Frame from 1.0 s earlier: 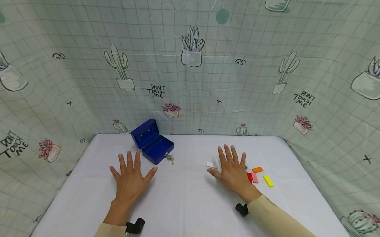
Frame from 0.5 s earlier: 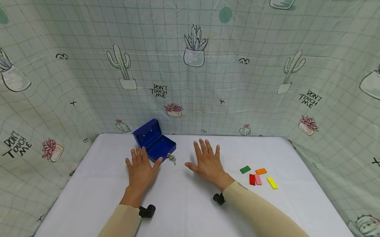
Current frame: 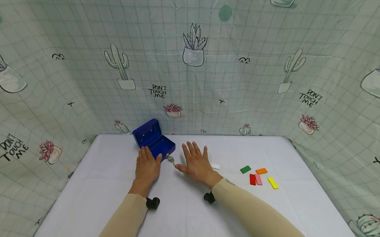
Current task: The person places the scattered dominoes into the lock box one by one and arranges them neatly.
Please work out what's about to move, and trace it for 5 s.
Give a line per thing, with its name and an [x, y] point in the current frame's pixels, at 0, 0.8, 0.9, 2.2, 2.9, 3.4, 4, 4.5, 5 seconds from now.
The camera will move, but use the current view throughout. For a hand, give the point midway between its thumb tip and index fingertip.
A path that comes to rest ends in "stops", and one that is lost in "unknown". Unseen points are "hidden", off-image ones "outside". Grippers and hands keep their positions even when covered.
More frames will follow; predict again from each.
blue lock box: [156, 144] [180, 164] [182, 165] [182, 172] stops
left hand: [155, 150] [174, 169] [176, 171] [175, 176] stops
right hand: [181, 154] [192, 167] [194, 170] unknown

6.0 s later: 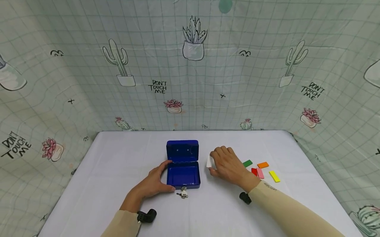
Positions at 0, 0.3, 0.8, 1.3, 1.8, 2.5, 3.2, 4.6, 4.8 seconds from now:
white domino: [210, 162] [197, 163] [178, 169] [173, 172] stops
right hand: [212, 161] [200, 162] [181, 168] [175, 171] [174, 171] [174, 173] [179, 167] [246, 162] [249, 165]

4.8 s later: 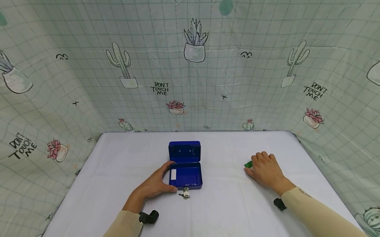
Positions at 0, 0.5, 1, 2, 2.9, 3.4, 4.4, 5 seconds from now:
green domino: [249, 165] [248, 164] [247, 164] [243, 162] [226, 161] [214, 162] [183, 169] [181, 172]
right hand: [251, 165] [249, 164] [249, 164] [245, 161] [229, 160] [217, 162] [186, 168] [184, 171]

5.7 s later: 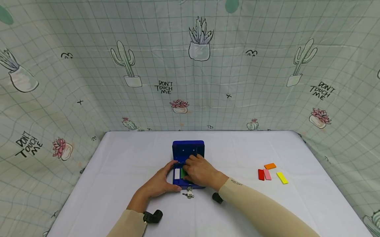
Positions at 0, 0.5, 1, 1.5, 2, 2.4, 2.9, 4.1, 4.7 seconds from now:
right hand: [186, 173] [185, 174] [185, 174] [187, 172] [201, 167] [217, 164] [244, 165] [262, 173] [260, 171]

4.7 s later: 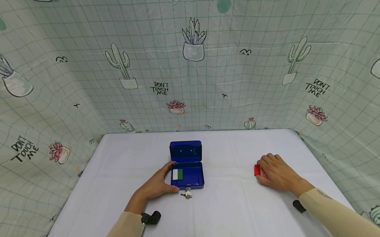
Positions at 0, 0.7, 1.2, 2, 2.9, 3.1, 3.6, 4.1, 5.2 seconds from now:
red domino: [257, 170] [253, 167] [245, 165] [230, 163] [209, 165] [204, 166] [189, 169] [185, 172] [184, 173]
right hand: [258, 169] [255, 167] [248, 164] [233, 161] [212, 164] [207, 165] [193, 168] [188, 171] [187, 173]

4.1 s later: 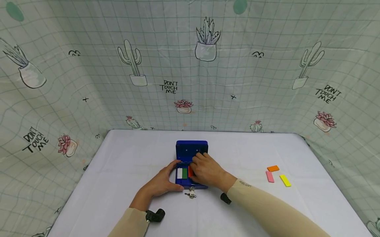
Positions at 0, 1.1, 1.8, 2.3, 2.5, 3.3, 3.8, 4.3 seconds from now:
right hand: [194, 171] [192, 173] [193, 171] [195, 170] [196, 169] [209, 165] [228, 165] [250, 166]

